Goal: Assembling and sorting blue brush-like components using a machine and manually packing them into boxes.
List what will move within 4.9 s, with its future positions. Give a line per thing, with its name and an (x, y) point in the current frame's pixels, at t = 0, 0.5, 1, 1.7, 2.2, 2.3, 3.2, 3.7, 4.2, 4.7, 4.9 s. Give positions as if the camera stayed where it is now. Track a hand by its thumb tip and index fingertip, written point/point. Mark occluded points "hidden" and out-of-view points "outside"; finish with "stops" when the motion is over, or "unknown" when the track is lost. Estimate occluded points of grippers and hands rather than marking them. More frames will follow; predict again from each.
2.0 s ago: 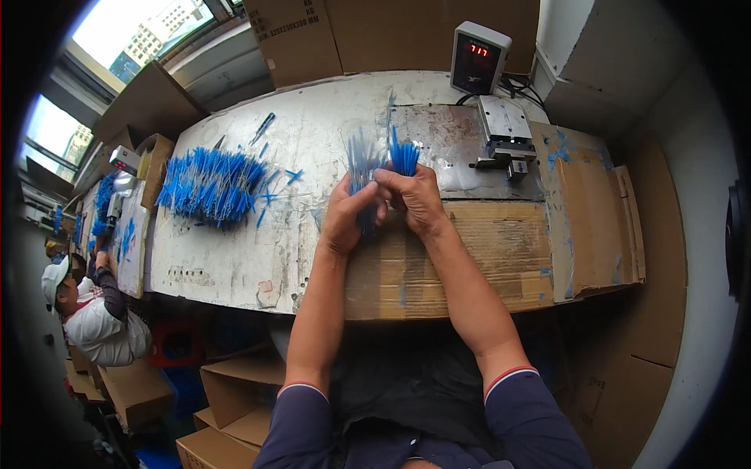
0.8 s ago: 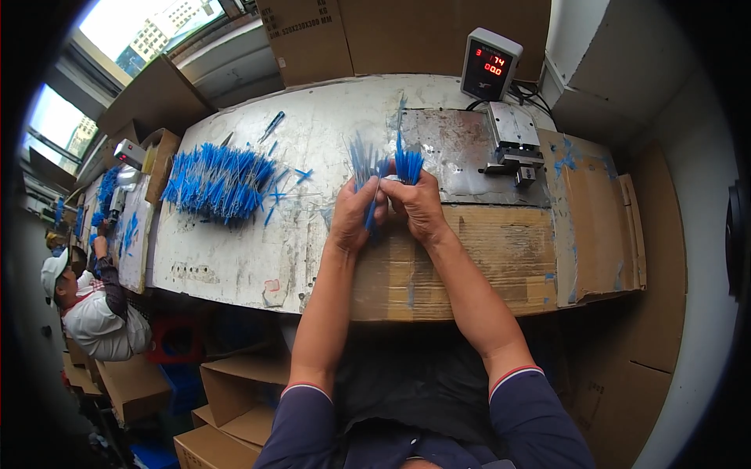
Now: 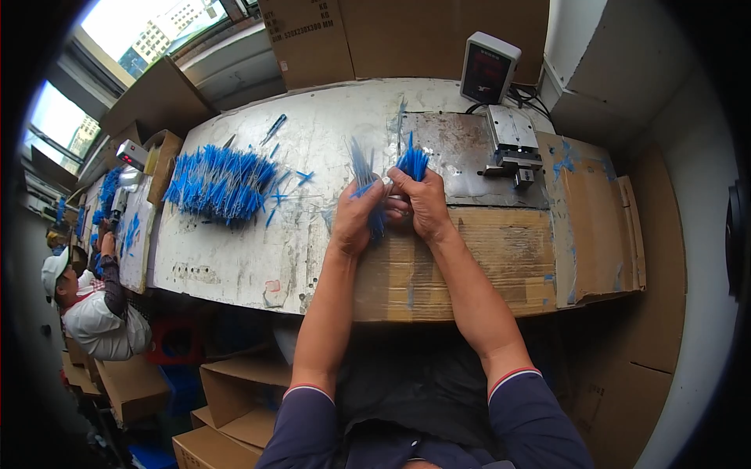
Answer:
bundle of blue-handled brushes: (412, 166) (422, 164) (421, 165) (411, 170) (446, 166) (475, 164) (406, 172) (426, 164) (468, 158) (446, 162) (451, 159)
bundle of blue brushes with gray wire tips: (366, 183) (350, 181) (311, 185) (373, 191) (380, 188) (380, 190) (375, 189) (371, 185) (364, 182) (373, 183) (378, 184)
left hand: (379, 181)/(386, 183) (366, 176)/(367, 171) (327, 176)/(329, 177) (381, 198)/(388, 199) (393, 194)/(393, 187) (391, 193)/(392, 188) (392, 199)/(390, 171) (383, 187)/(385, 183) (376, 181)/(379, 180) (384, 185)/(393, 185) (389, 188)/(395, 186)
right hand: (390, 172)/(390, 175) (406, 162)/(407, 165) (405, 166)/(404, 163) (385, 178)/(387, 177) (422, 154)/(420, 158) (454, 149)/(447, 153) (388, 186)/(386, 181) (405, 164)/(407, 165) (443, 149)/(442, 154) (420, 154)/(416, 158) (431, 152)/(429, 156)

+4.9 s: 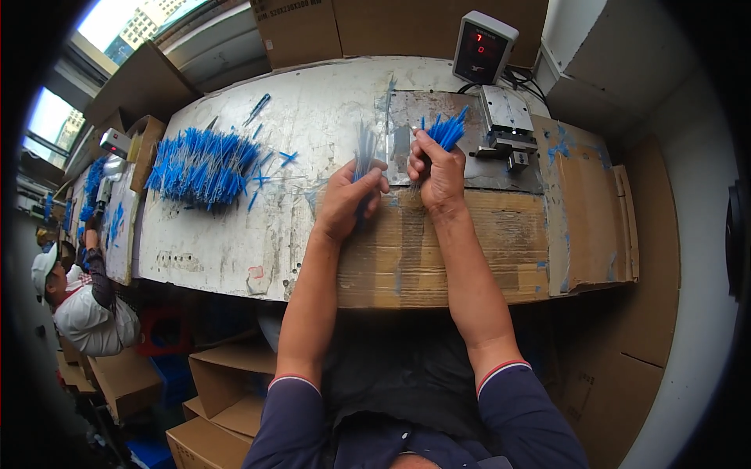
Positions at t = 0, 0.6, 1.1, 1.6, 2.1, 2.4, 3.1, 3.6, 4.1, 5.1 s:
bundle of blue-handled brushes: (441, 138) (417, 145) (419, 144) (433, 142) (368, 182) (372, 188) (456, 156) (399, 144) (404, 141) (404, 140)
bundle of blue brushes with gray wire tips: (364, 164) (368, 162) (365, 165) (365, 163) (348, 158) (359, 158) (334, 151) (348, 152) (349, 159) (367, 163)
left hand: (376, 169)/(382, 167) (380, 172)/(382, 160) (375, 171)/(380, 170) (378, 167)/(379, 168) (358, 168)/(362, 165) (363, 168)/(369, 171) (347, 149)/(353, 150) (358, 159)/(362, 157) (366, 163)/(372, 161) (376, 173)/(384, 174)
right hand: (421, 131)/(418, 135) (391, 146)/(394, 142) (392, 146)/(395, 143) (412, 135)/(413, 135) (381, 171)/(368, 157) (388, 178)/(382, 178) (422, 159)/(424, 156) (379, 151)/(381, 149) (381, 147)/(382, 147) (377, 153)/(379, 149)

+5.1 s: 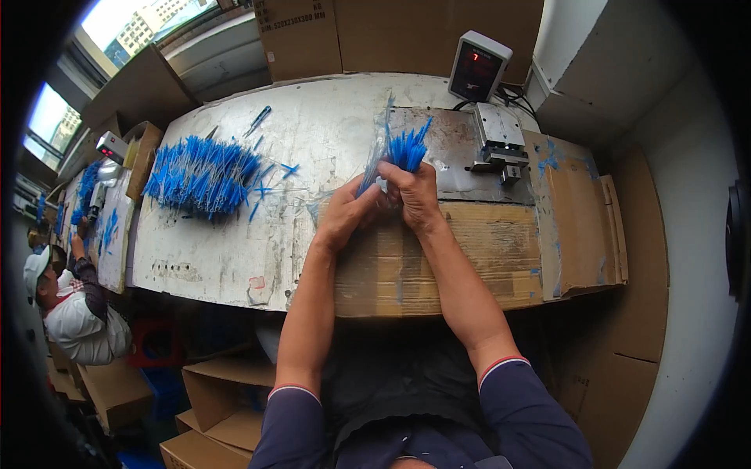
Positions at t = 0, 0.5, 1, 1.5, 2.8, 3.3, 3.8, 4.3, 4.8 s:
bundle of blue-handled brushes: (406, 155) (436, 150) (363, 187) (418, 158) (379, 180) (399, 163) (431, 152) (424, 153) (432, 151)
bundle of blue brushes with gray wire tips: (370, 176) (345, 172) (346, 164) (350, 171) (340, 169) (367, 177) (358, 180) (367, 187) (361, 181)
left hand: (379, 186)/(386, 187) (361, 176)/(367, 172) (361, 182)/(367, 178) (359, 174)/(374, 177) (352, 173)/(360, 175) (366, 179)/(381, 194) (360, 177)/(383, 183) (374, 189)/(391, 196) (369, 180)/(377, 190)
right hand: (381, 166)/(382, 163) (420, 149)/(413, 149) (373, 180)/(369, 161) (389, 169)/(392, 160) (378, 186)/(371, 173) (374, 176)/(376, 180) (412, 152)/(407, 150) (403, 155)/(403, 155) (413, 155)/(408, 149)

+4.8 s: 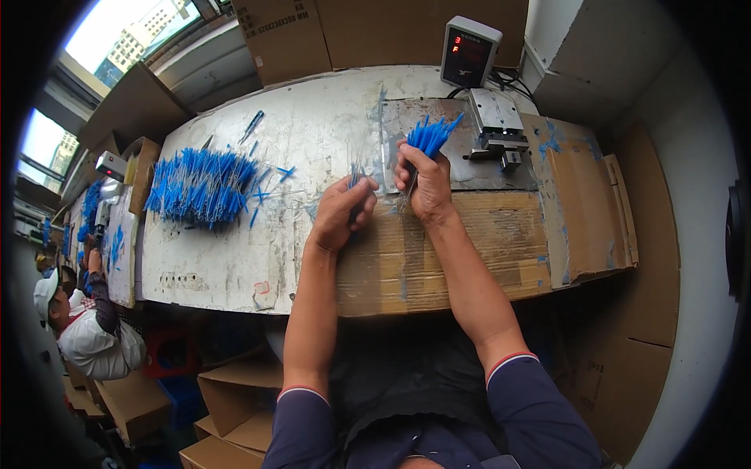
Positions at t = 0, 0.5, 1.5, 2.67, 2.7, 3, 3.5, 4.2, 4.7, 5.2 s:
bundle of blue-handled brushes: (426, 143) (374, 182) (416, 151) (380, 183) (371, 189) (364, 198) (363, 203) (410, 152) (421, 151) (441, 146)
bundle of blue brushes with gray wire tips: (356, 179) (352, 199) (371, 178) (342, 174) (343, 174) (339, 175) (333, 175) (361, 176) hidden hidden
left hand: (364, 178)/(373, 187) (356, 179)/(370, 189) (378, 182)/(384, 181) (351, 175)/(353, 173) (352, 176)/(355, 175) (350, 175)/(353, 177) (342, 169)/(346, 174) (364, 177)/(375, 178) (380, 185)/(390, 191) (377, 184)/(387, 189)
right hand: (406, 149)/(401, 143) (379, 173)/(370, 161) (386, 158)/(387, 155) (381, 172)/(378, 159) (373, 179)/(366, 163) (372, 190)/(370, 187) (378, 198)/(372, 196) (385, 161)/(387, 159) (391, 161)/(393, 160) (409, 142)/(408, 142)

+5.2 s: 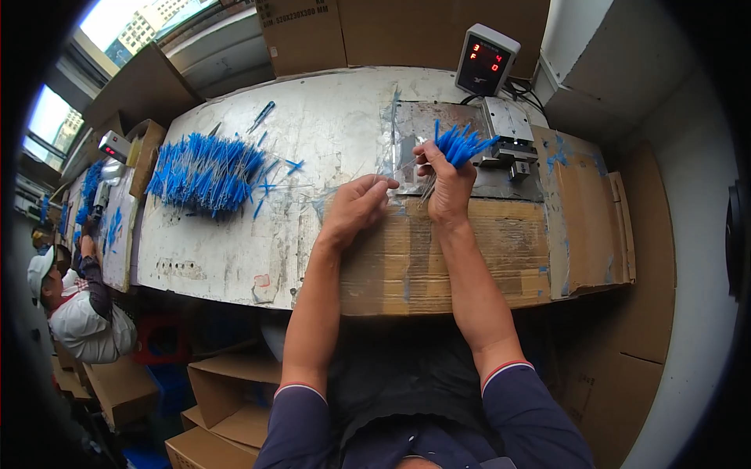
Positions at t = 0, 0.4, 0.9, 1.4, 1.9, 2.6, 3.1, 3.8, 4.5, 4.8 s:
bundle of blue-handled brushes: (454, 151) (377, 195) (387, 168) (392, 167) (374, 179) (368, 207) (376, 185) (368, 173) (355, 185) (351, 187)
left hand: (387, 183)/(396, 190) (378, 196)/(382, 195) (373, 197)/(354, 185) (350, 149)/(343, 139) (375, 167)/(380, 150) (408, 179)/(406, 154) (384, 154)/(380, 121) (267, 202)/(265, 197) (278, 198)/(285, 191) (303, 193)/(304, 180)
right hand: (423, 144)/(421, 145) (375, 187)/(374, 174) (370, 183)/(371, 186) (368, 183)/(366, 177) (350, 206)/(351, 197) (353, 230)/(350, 222) (353, 192)/(356, 186) (364, 189)/(351, 185) (359, 191)/(347, 180) (353, 200)/(341, 194)

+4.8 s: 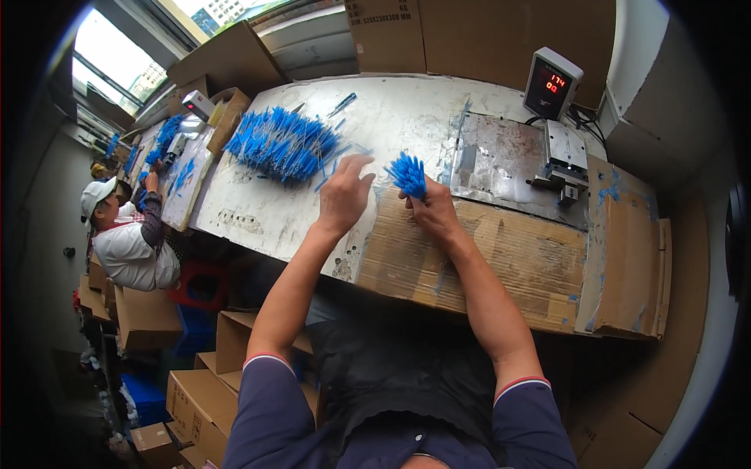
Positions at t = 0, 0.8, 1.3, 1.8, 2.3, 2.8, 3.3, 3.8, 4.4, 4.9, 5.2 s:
bundle of blue-handled brushes: (411, 179) (437, 161) (429, 165) (429, 165) (406, 184) (426, 163) (423, 164) (420, 164) (427, 167) (401, 181) (420, 163)
single blue-handled brush: hidden (331, 177) (320, 194) (299, 202) (352, 201) hidden hidden hidden hidden hidden hidden
left hand: (366, 175)/(369, 165) (325, 187)/(320, 189) (314, 201)/(312, 200) (293, 205)/(290, 200) (343, 205)/(344, 191) (300, 155)/(300, 152) (303, 145)/(295, 147) (323, 155)/(325, 156) (361, 180)/(363, 177) (380, 184)/(381, 174) (349, 173)/(354, 162)
right hand: (410, 191)/(400, 184) (419, 174)/(415, 169) (411, 176)/(410, 174) (411, 176)/(409, 175) (408, 180)/(398, 169) (408, 172)/(406, 176) (408, 175)/(405, 176) (407, 175)/(405, 177) (417, 170)/(416, 163) (401, 189)/(399, 187) (411, 178)/(412, 181)

